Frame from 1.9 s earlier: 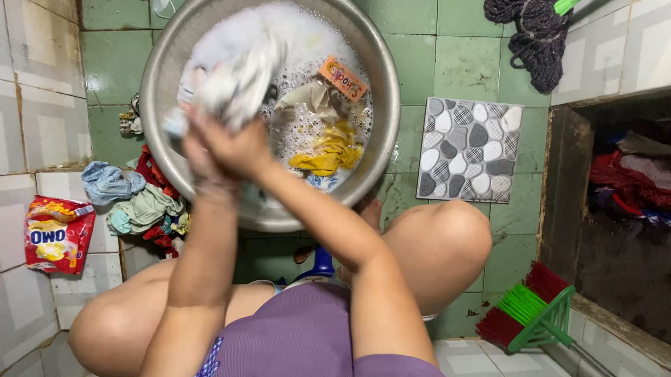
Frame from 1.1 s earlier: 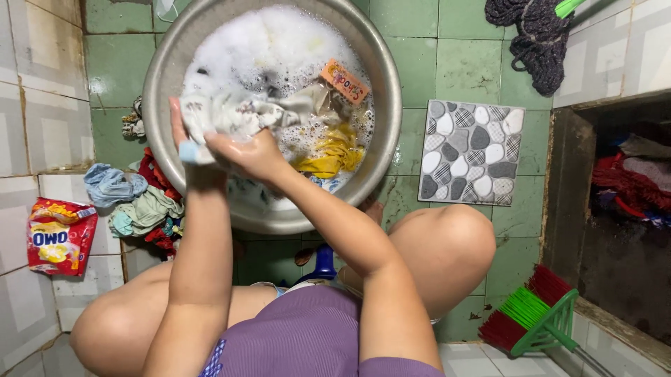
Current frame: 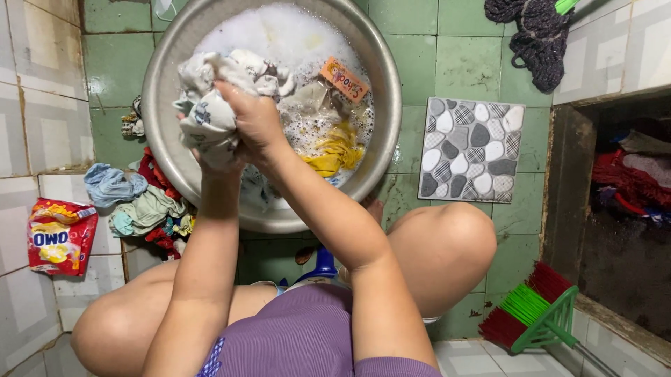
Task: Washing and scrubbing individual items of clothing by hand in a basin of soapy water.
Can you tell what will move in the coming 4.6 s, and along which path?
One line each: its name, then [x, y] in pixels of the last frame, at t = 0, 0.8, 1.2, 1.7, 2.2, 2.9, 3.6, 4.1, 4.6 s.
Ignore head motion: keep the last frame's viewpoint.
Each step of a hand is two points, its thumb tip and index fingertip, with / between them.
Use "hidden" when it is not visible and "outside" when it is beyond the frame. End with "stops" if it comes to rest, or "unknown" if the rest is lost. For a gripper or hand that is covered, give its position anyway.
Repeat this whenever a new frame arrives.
white patterned garment with light blue cuffs: [218, 99] [235, 150] [236, 113] [237, 76] [237, 110] [277, 98] [266, 96] [235, 116] [265, 124]
left hand: [173, 132]/[209, 89] [238, 127]/[228, 112] [217, 113]/[219, 109] [224, 126]/[221, 98] [166, 112]/[170, 107] [223, 119]/[212, 111] [246, 123]/[235, 116] [160, 116]/[158, 114] [240, 160]/[242, 150]
right hand: [221, 86]/[212, 79] [205, 177]/[192, 149] [204, 142]/[210, 127] [204, 99]/[194, 54] [260, 111]/[262, 119] [306, 85]/[286, 85] [287, 104]/[265, 109] [293, 96]/[283, 99] [240, 172]/[236, 129]

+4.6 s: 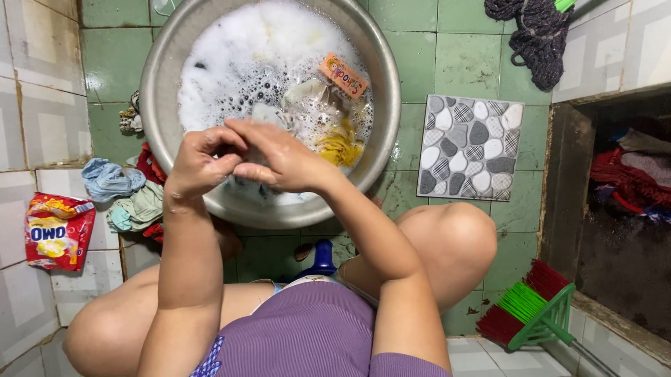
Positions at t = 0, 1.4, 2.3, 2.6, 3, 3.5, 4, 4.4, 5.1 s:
white patterned garment with light blue cuffs: [262, 120] [260, 106] [218, 136] [202, 123] [208, 117] [215, 126] [211, 127] [196, 124] [236, 106]
left hand: [237, 156]/[240, 147] [198, 130]/[179, 113] [211, 110]/[239, 101] [204, 113]/[215, 88] [191, 102]/[227, 89] [217, 111]/[257, 94] [201, 106]/[235, 86] [188, 111]/[225, 86] [197, 113]/[227, 118]
right hand: [237, 169]/[232, 125] [300, 97]/[305, 84] [210, 154]/[224, 154] [214, 125]/[215, 105] [213, 123]/[229, 105] [226, 109]/[227, 97] [202, 129]/[211, 101] [189, 129]/[191, 96] [183, 149]/[183, 115]

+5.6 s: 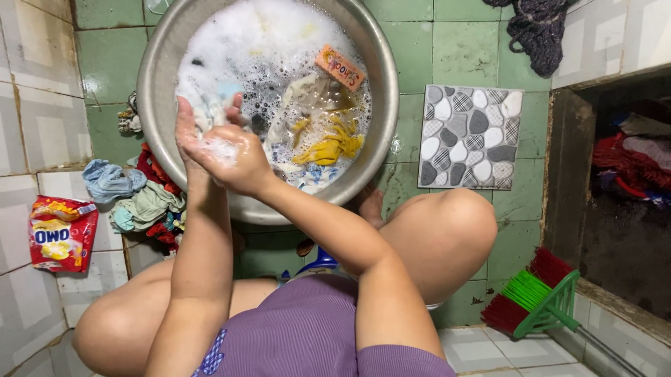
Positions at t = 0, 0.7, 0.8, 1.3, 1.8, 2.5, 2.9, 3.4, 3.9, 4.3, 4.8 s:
white patterned garment with light blue cuffs: [213, 117] [230, 126] [236, 126] [261, 108] [248, 85] [246, 146] [251, 112] [240, 155] [273, 105] [266, 113] [215, 94]
left hand: [180, 102]/[232, 101] [148, 115]/[184, 104] [153, 115]/[190, 101] [185, 110]/[226, 87] [173, 111]/[203, 84] [180, 119]/[212, 87] [181, 102]/[230, 82] [180, 116]/[220, 114] [203, 134]/[227, 139] [188, 106]/[229, 118] [201, 119]/[205, 95]
right hand: [195, 149]/[204, 140] [225, 176]/[239, 159] [223, 169]/[227, 146] [211, 98]/[198, 109] [199, 80]/[179, 68] [193, 129]/[197, 124] [224, 118]/[232, 115] [210, 106]/[222, 116] [229, 86]/[229, 112] [263, 85]/[231, 120] [238, 163]/[239, 135]

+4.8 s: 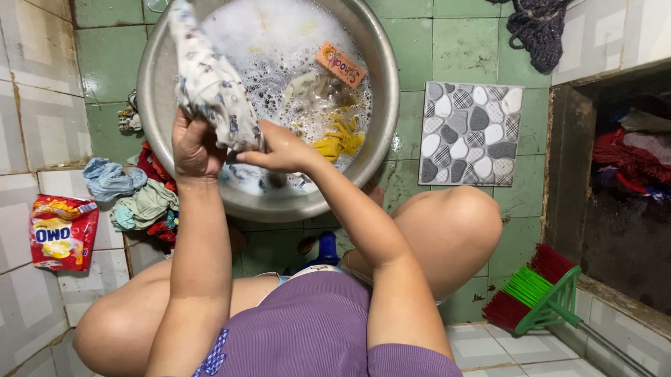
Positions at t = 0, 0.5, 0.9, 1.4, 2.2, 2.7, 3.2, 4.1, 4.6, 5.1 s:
white patterned garment with light blue cuffs: [215, 89] [226, 86] [211, 100] [220, 109] [221, 129] [199, 140] [193, 162] [219, 129] [218, 153] [222, 134]
left hand: [201, 114]/[204, 90] [237, 132]/[233, 101] [170, 111]/[159, 80] [233, 113]/[191, 85] [223, 120]/[201, 104] [207, 108]/[230, 81] [205, 113]/[224, 132] [235, 133]/[208, 114] [239, 139]/[224, 138] [193, 103]/[229, 86]
right hand: [238, 159]/[240, 131] [241, 165]/[258, 85] [278, 108]/[283, 94] [225, 100]/[231, 72] [221, 175]/[237, 76] [201, 138]/[208, 105] [201, 153]/[198, 136] [227, 147]/[243, 87] [223, 163]/[221, 127] [212, 129]/[217, 96]

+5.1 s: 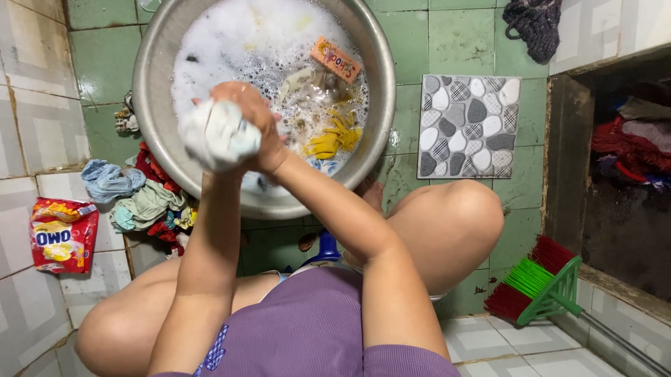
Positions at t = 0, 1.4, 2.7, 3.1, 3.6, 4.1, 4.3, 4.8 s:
white patterned garment with light blue cuffs: [218, 134] [184, 117] [116, 125] stops
cream shirt with brown sleeves: [309, 86] [309, 86] [309, 86] [292, 106] [253, 120] [103, 53] [129, 17] [185, 52]
left hand: [188, 103]/[224, 85] [165, 135]/[161, 117] [186, 137]/[171, 122] [211, 117]/[205, 105] [196, 100]/[210, 103] [202, 77]/[187, 66] [188, 93]/[185, 60] [126, 92]/[126, 74]
right hand: [207, 128]/[211, 95] [208, 123]/[215, 99] [275, 114]/[268, 102] [297, 126]/[299, 128] [254, 88]/[259, 97] [147, 32]/[156, 58] [171, 3]/[170, 22] [282, 17]/[295, 37]

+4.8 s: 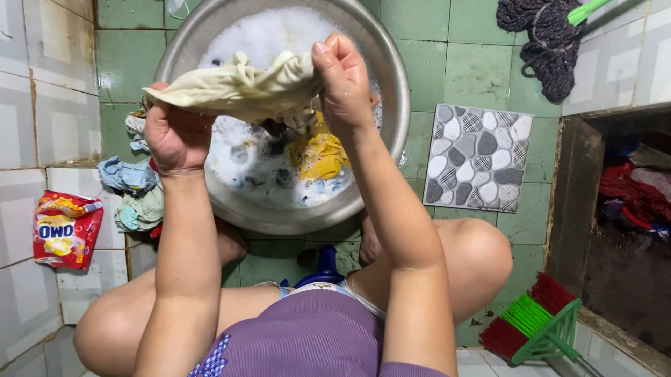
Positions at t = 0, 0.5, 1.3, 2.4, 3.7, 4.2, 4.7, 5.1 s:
cream shirt with brown sleeves: [241, 89] [274, 103] [307, 98] [260, 102] [221, 156] [272, 129] [258, 153] [204, 152]
left hand: [160, 102]/[163, 85] [161, 108]/[143, 111] [230, 114]/[236, 97] [222, 131]/[215, 117] [181, 159]/[203, 129] [233, 158]/[235, 143] [218, 138]/[241, 137] [141, 157]/[183, 150]
right hand: [320, 47]/[330, 66] [308, 56]/[314, 76] [388, 38]/[373, 43] [235, 100]/[245, 96] [241, 157]/[235, 125] [228, 142]/[243, 137] [240, 128]/[256, 121] [249, 173]/[242, 159]

